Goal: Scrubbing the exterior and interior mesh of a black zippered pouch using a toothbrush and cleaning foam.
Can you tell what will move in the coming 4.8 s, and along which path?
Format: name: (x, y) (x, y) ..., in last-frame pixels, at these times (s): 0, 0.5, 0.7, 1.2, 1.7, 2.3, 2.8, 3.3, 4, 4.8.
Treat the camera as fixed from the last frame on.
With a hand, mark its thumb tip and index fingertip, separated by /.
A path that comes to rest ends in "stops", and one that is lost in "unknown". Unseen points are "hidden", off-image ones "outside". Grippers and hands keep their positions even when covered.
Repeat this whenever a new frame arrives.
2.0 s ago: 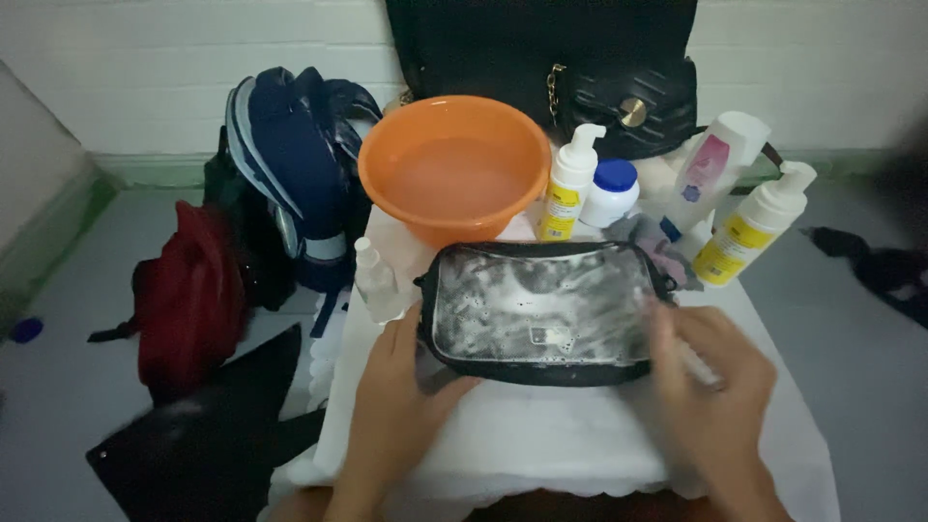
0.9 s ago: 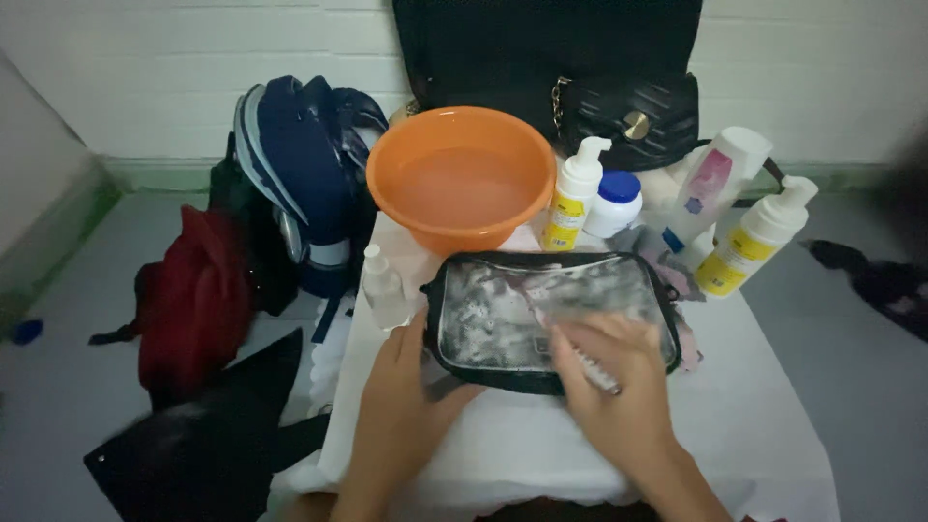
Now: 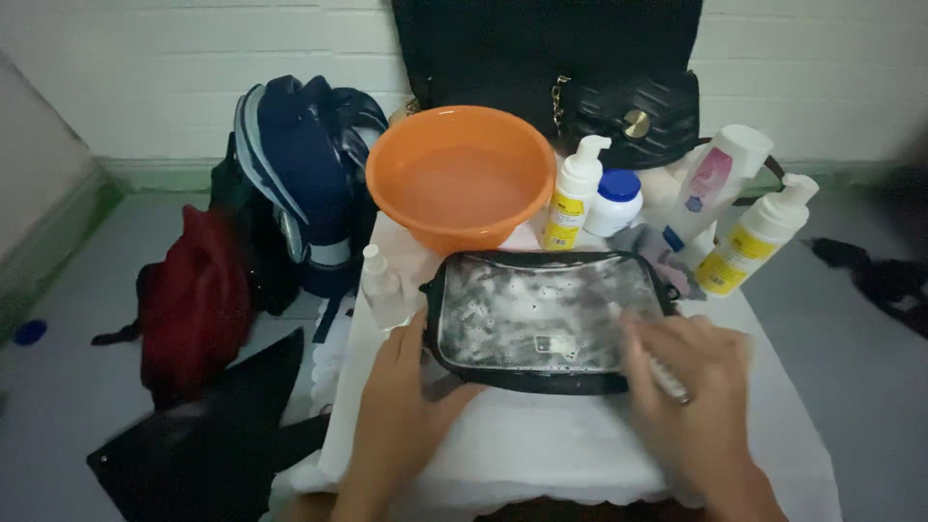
white and pink toothbrush: (641, 348) (656, 375) (637, 381) (553, 356) (515, 337) (502, 338) (497, 396) (497, 432) (500, 423) (680, 438)
left hand: (488, 386)/(433, 309) (482, 386)/(430, 307) (484, 386)/(432, 310) (482, 387)/(425, 308) (475, 390)/(427, 306) (471, 391)/(430, 306) (473, 389)/(431, 309) (466, 392)/(427, 308) (474, 389)/(439, 311) (482, 388)/(435, 313)
right hand: (642, 341)/(631, 330) (652, 368)/(648, 342) (631, 373)/(626, 364) (557, 357)/(546, 339) (510, 339)/(503, 327) (493, 339)/(486, 327) (486, 391)/(479, 371) (494, 442)/(489, 423) (494, 438)/(488, 411) (688, 426)/(700, 464)

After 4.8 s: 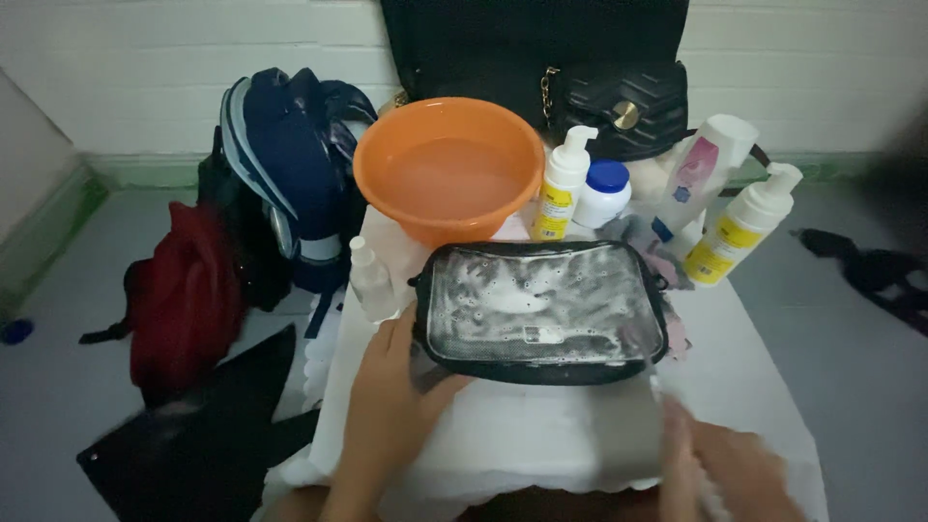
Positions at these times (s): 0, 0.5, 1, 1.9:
white and pink toothbrush: (671, 428) (523, 407) (553, 405) (543, 376)
right hand: (679, 416)/(691, 453) (517, 416)/(511, 397) (543, 407)/(534, 379) (540, 382)/(533, 359)

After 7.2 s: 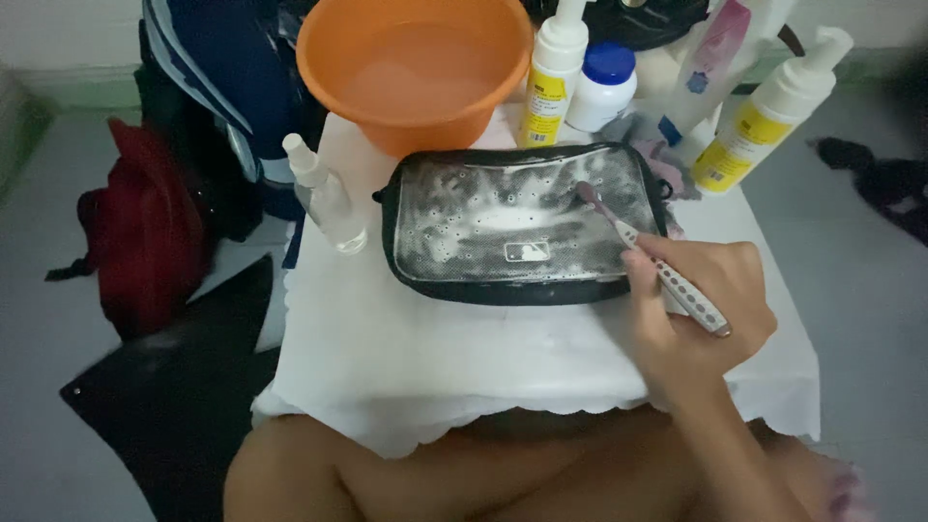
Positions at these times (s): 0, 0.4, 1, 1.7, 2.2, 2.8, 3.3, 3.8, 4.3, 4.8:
white and pink toothbrush: (651, 260) (654, 263) (619, 260) (442, 274) (383, 244) (387, 233) (403, 251) (384, 236) (398, 258) (379, 253)
right hand: (630, 254)/(644, 240) (612, 269)/(643, 250) (606, 286)/(620, 246) (737, 224)/(724, 189) (779, 202)/(714, 192) (720, 150)/(680, 174) (682, 168)/(662, 210) (672, 172)/(653, 202) (669, 174)/(652, 192) (667, 170)/(654, 187)

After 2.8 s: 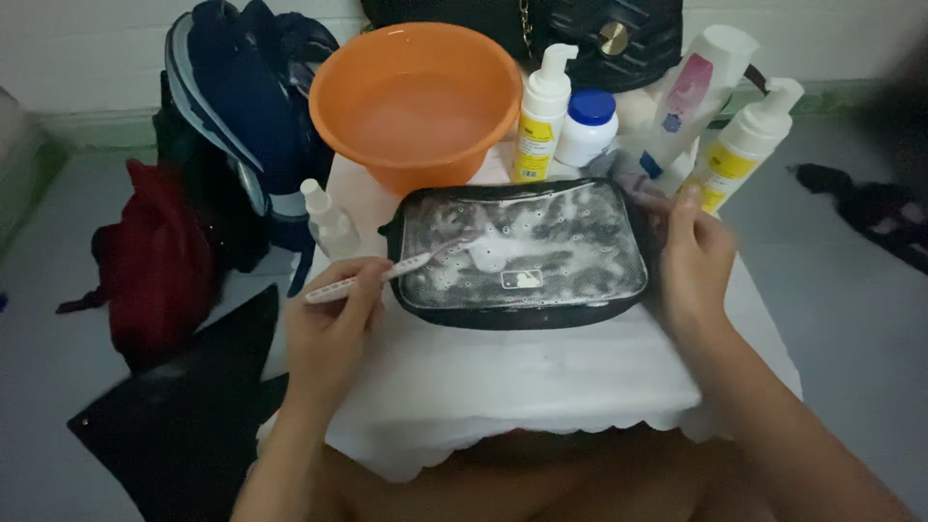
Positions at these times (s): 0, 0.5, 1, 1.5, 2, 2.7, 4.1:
white and pink toothbrush: (392, 270) (407, 286) (389, 272) (402, 292) (384, 288) (347, 287) (318, 303)
left hand: (378, 270)/(395, 275) (381, 275)/(396, 282) (380, 275)/(396, 283) (379, 278)/(397, 286) (366, 275)/(389, 290) (308, 264)/(355, 290) (259, 275)/(304, 306)
right hand: (694, 187)/(660, 208) (661, 204)/(645, 242) (651, 208)/(637, 235) (649, 209)/(635, 226) (647, 206)/(637, 221) (648, 206)/(640, 219) (651, 213)/(646, 221)

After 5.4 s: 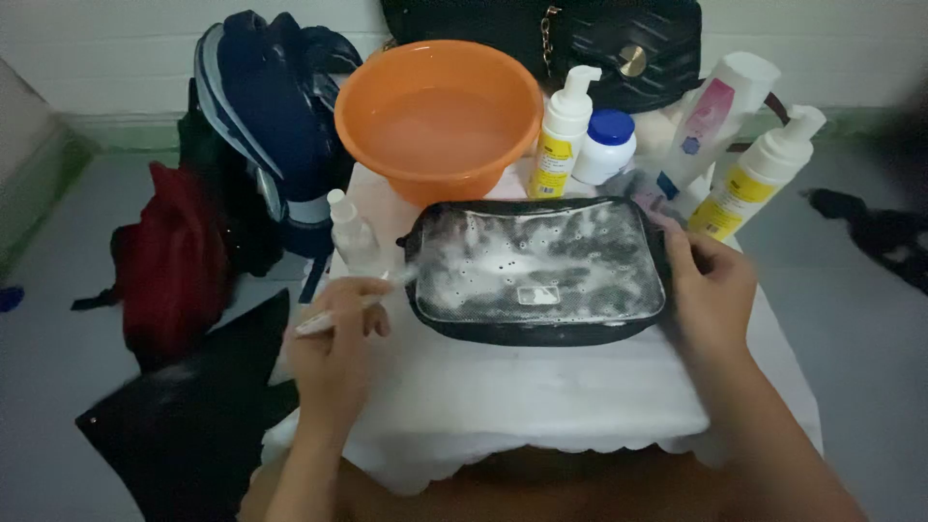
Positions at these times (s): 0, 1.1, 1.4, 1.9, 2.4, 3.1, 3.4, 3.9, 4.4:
white and pink toothbrush: (377, 290) (407, 288) (387, 300) (384, 343) (425, 404) (502, 403) (469, 396) (500, 383) (575, 403)
left hand: (343, 277)/(385, 290) (384, 287)/(401, 286) (351, 283)/(396, 308) (355, 347)/(376, 361) (406, 427)/(395, 425) (490, 428)/(485, 434) (467, 406)/(468, 423) (504, 397)/(504, 416) (569, 412)/(565, 427)

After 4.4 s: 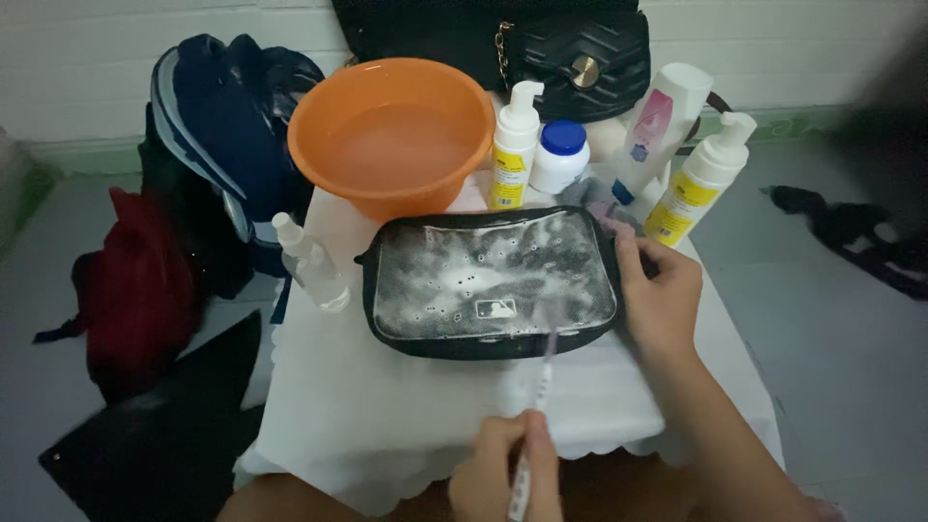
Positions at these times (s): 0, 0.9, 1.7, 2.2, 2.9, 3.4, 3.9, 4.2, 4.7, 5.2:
white and pink toothbrush: (538, 409) (568, 402) (566, 311) (577, 298) (545, 318) (519, 345) (438, 385) (411, 403) (520, 411) (540, 402)
left hand: (532, 419)/(529, 434) (572, 418)/(570, 428) (570, 334)/(566, 340) (583, 316)/(576, 323) (555, 342)/(553, 352) (526, 372)/(529, 377) (442, 405)/(444, 421) (402, 413)/(406, 435) (510, 429)/(509, 429) (539, 431)/(535, 434)

